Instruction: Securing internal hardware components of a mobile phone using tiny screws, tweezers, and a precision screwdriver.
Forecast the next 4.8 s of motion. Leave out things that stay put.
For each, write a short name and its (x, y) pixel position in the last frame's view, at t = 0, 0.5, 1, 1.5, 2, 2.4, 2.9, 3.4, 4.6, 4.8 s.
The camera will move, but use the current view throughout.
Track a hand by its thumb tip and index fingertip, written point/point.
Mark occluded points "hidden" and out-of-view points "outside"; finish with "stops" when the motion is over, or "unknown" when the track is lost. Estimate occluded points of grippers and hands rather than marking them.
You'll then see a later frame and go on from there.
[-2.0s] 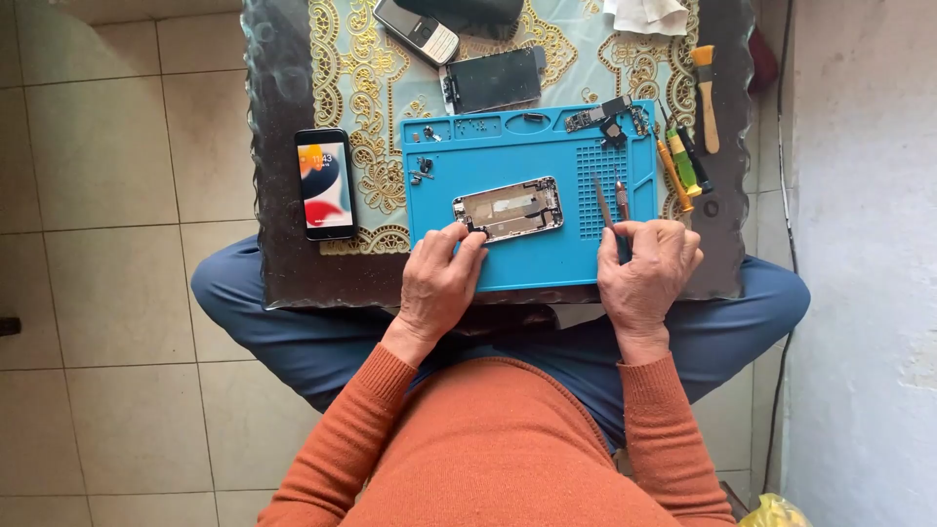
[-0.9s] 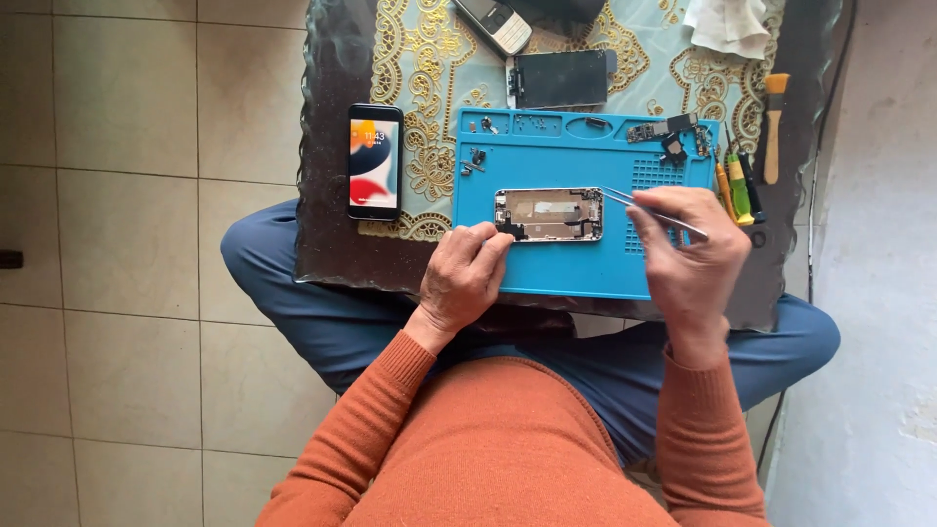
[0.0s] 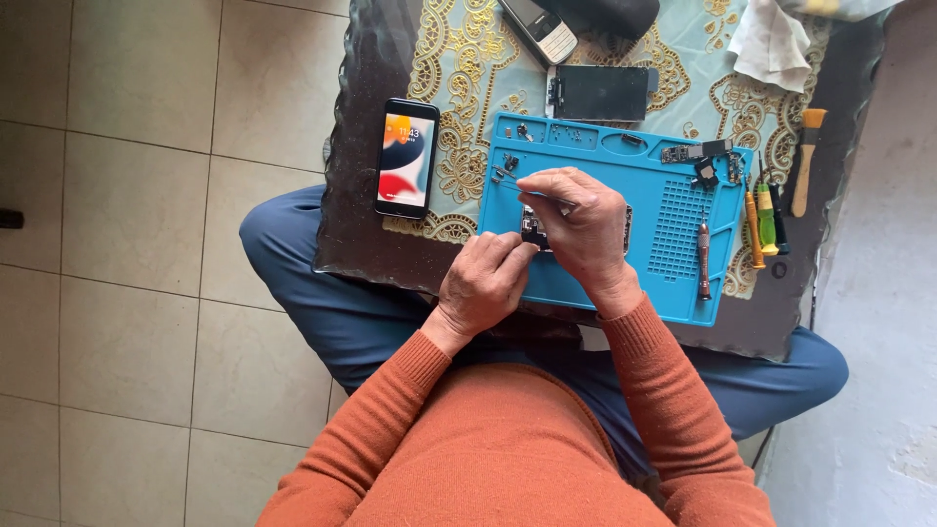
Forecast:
metal tweezers: (539, 195) (536, 203) (628, 243) (708, 246) (708, 249) (708, 253) (711, 253) (718, 223) (696, 229) (686, 230)
tiny metal bracket: hidden hidden (572, 222) (670, 218) (666, 218) (666, 217) (666, 217) (666, 217) (641, 212) (639, 213)
left hand: (526, 254)/(532, 247) (527, 254)/(531, 247) (534, 254)/(536, 245) (537, 255)/(539, 247) (535, 254)/(538, 248) (533, 254)/(538, 247) (533, 254)/(537, 247) (534, 253)/(538, 247) (594, 261)/(597, 214) (594, 255)/(597, 206)
right hand: (521, 189)/(520, 187) (521, 194)/(521, 194) (605, 235)/(615, 230) (696, 230)/(704, 229) (693, 237)/(704, 235) (694, 240)/(704, 238) (691, 238)/(702, 238) (704, 216)/(702, 217) (672, 218)/(673, 223) (661, 220)/(663, 223)

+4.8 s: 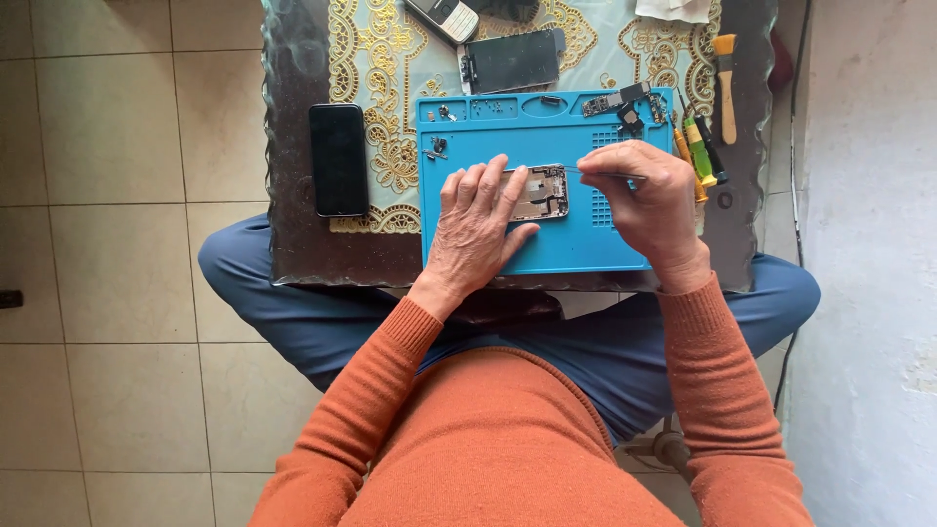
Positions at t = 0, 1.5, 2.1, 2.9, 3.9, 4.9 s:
metal tweezers: (603, 173) (586, 175) (588, 176) (583, 180) (583, 181) (588, 197)
right hand: (580, 168)/(579, 170) (566, 169)/(562, 171) (565, 170)/(564, 173) (562, 174)/(559, 180) (558, 175)/(558, 180) (565, 193)/(565, 195)

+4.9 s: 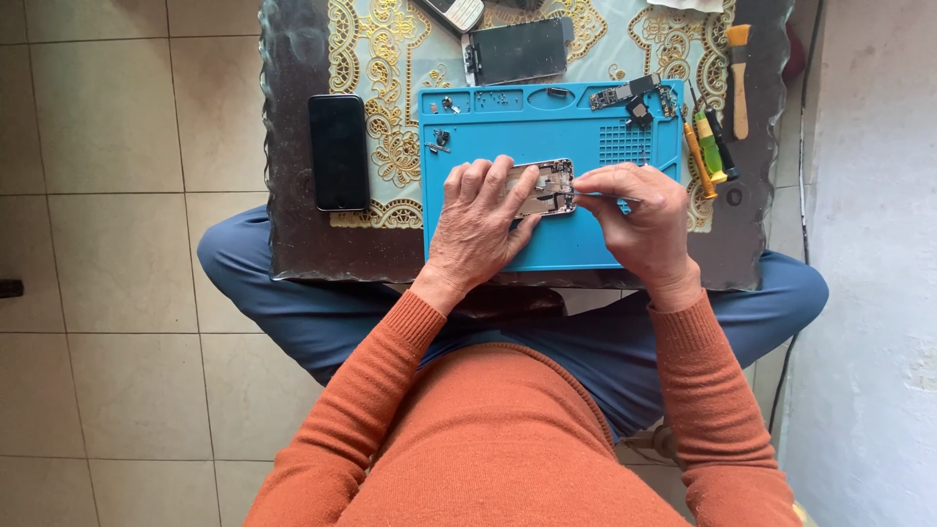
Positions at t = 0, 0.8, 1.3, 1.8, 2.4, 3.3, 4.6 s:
metal tweezers: (597, 193) (603, 182) (590, 179) (590, 178) (586, 181) (592, 175) (596, 163)
right hand: (573, 189)/(573, 191) (579, 172)/(575, 177) (576, 170)/(568, 181) (574, 169)/(568, 181) (571, 171)/(564, 183) (573, 166)/(567, 173) (570, 157)/(571, 162)

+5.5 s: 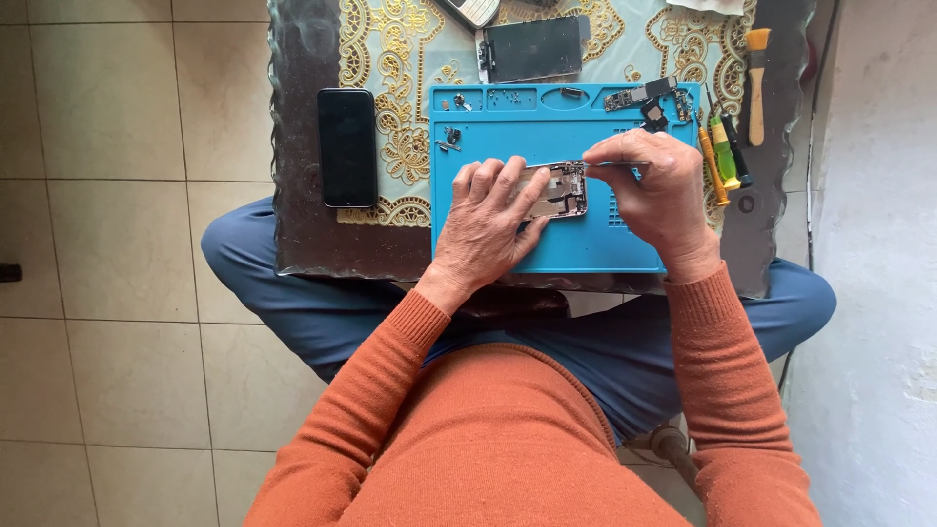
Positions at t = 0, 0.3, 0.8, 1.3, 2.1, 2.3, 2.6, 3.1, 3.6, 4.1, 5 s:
left hand: (545, 215)/(549, 173) (546, 215)/(550, 172) (545, 216)/(548, 172) (545, 215)/(548, 173) (545, 215)/(548, 173) (546, 216)/(549, 172) (546, 214)/(549, 172) (547, 213)/(549, 175) (550, 162)/(545, 167) stops

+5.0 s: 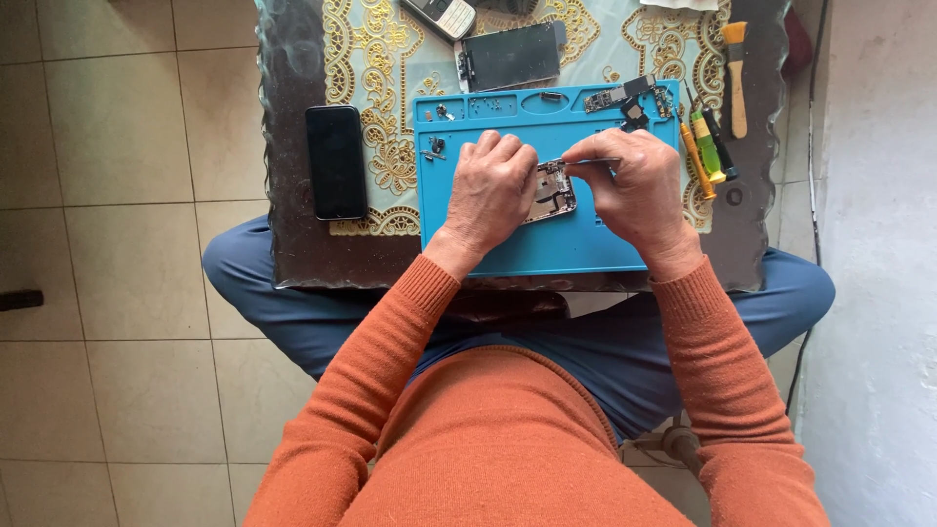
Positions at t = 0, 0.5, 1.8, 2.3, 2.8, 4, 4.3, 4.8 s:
metal tweezers: (587, 161) (585, 160) (560, 181) (521, 178) (478, 153) (526, 151) stops
tiny silver phone component: hidden hidden hidden hidden (416, 158) (484, 146) (488, 154) (488, 154)
left hand: (531, 167)/(526, 173) (533, 168)/(533, 172) (488, 233)/(477, 210) (480, 233)/(477, 231) stops
right hand: (566, 157)/(568, 161) (561, 158)/(566, 161) (532, 180)/(534, 178) (498, 174)/(501, 173) (459, 156)/(461, 152) (514, 149)/(508, 154) stops

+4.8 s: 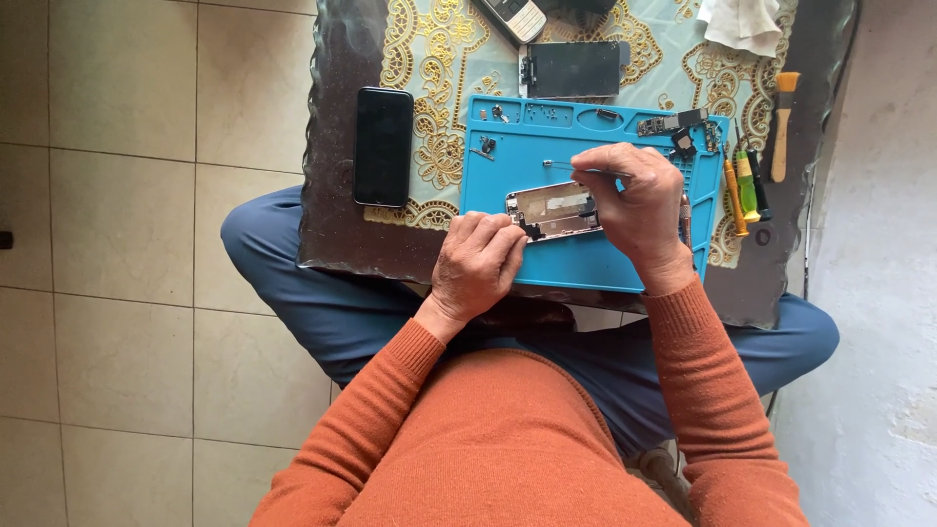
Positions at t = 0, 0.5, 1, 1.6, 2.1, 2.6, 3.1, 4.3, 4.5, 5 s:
metal tweezers: (587, 170) (588, 168) (591, 171) (580, 181) (581, 184) (600, 183) (621, 188) (591, 172) (591, 181) (590, 186)
left hand: (522, 236)/(520, 237) (522, 236)/(520, 237) (520, 218)/(520, 209) (530, 176)/(530, 170) (538, 175)/(535, 172) (524, 168)/(529, 171) (537, 168)/(533, 167) (515, 194)/(514, 185) (530, 172)/(529, 166) (540, 174)/(536, 171)
right hand: (573, 165)/(571, 168) (577, 164)/(576, 166) (577, 167)/(577, 170) (569, 174)/(567, 182) (569, 176)/(569, 182) (583, 176)/(586, 181) (599, 182)/(602, 185) (576, 167)/(576, 172) (576, 174)/(573, 180) (576, 176)/(575, 184)

